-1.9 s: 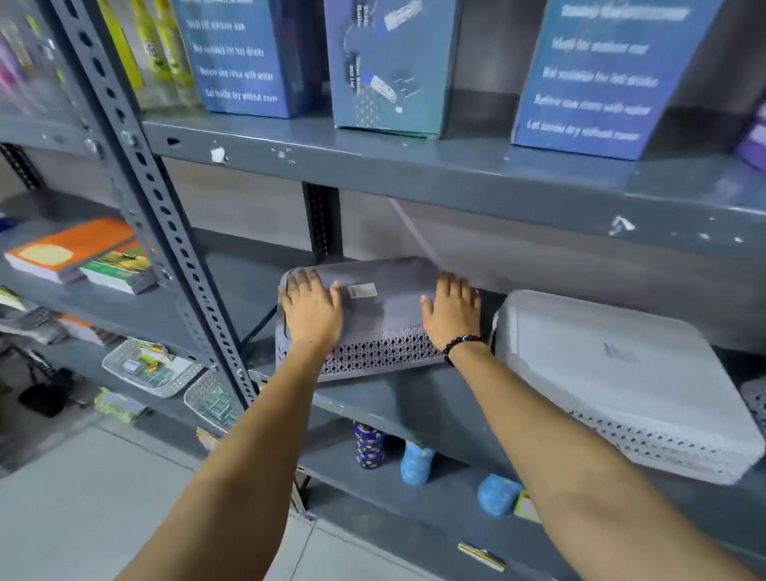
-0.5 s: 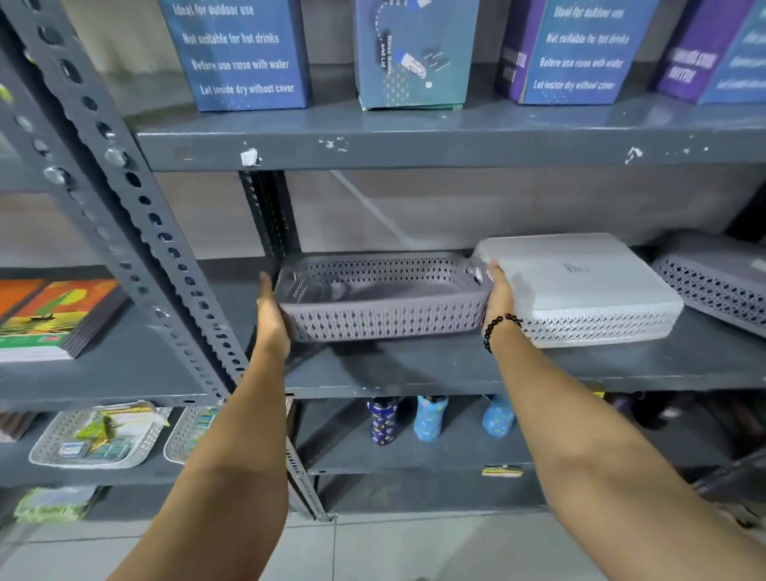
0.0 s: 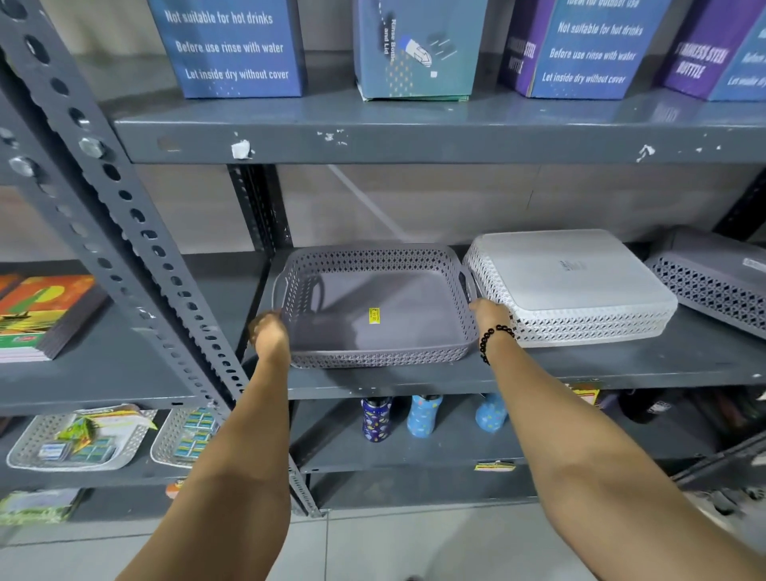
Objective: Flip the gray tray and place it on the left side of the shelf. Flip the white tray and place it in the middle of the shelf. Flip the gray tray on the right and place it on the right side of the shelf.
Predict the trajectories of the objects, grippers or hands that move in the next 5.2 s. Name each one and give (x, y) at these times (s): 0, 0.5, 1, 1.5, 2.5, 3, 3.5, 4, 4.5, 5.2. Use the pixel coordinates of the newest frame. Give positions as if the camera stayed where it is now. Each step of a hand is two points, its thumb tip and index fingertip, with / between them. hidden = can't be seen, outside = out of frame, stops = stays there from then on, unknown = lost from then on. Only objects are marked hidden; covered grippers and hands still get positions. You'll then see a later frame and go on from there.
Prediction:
white perforated plastic tray: (571, 285) (571, 285) (571, 285) (571, 285) (574, 256) (566, 291) (579, 302) (572, 301) stops
gray perforated plastic tray: (719, 276) (719, 276) (719, 276) (719, 276) (719, 276) (719, 276) (719, 276) (719, 276) outside outside
right hand: (473, 308)/(468, 312) (477, 306)/(473, 316) (473, 299)/(470, 301) (547, 280)/(548, 259) (675, 212)/(651, 235) (657, 276)/(638, 288) (672, 297)/(670, 301) (756, 276)/(748, 270) outside outside

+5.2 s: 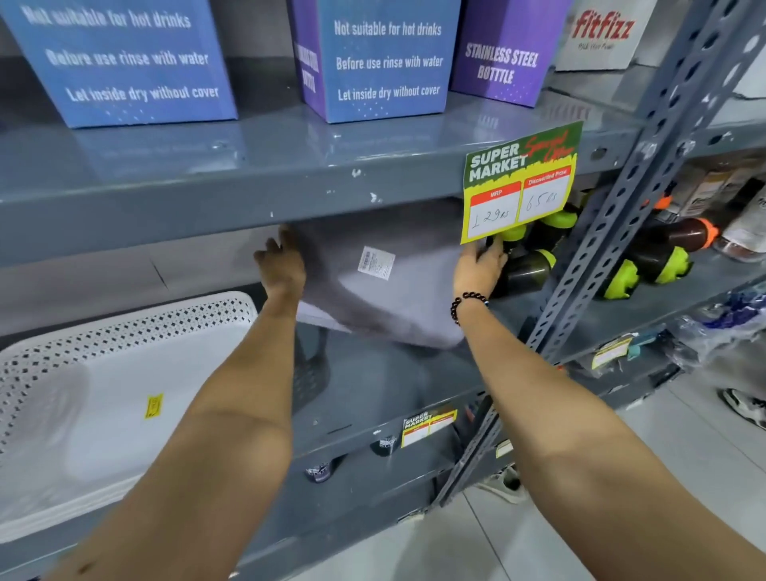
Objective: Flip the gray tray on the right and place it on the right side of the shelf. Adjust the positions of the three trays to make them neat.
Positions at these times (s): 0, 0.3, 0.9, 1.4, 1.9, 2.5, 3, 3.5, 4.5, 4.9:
white perforated plastic tray: (120, 405) (120, 405) (120, 405) (120, 405) (133, 402) (148, 399) (148, 397) (150, 394) (153, 388) (153, 401)
gray perforated plastic tray: (377, 273) (371, 291) (384, 329) (381, 332) (396, 329) stops
left hand: (278, 245)/(277, 239) (261, 266)/(275, 287) (282, 341)/(270, 327) (284, 334)/(257, 321) (17, 367)/(0, 373) outside outside outside outside outside
right hand: (472, 239)/(489, 238) (494, 249)/(476, 264) unknown

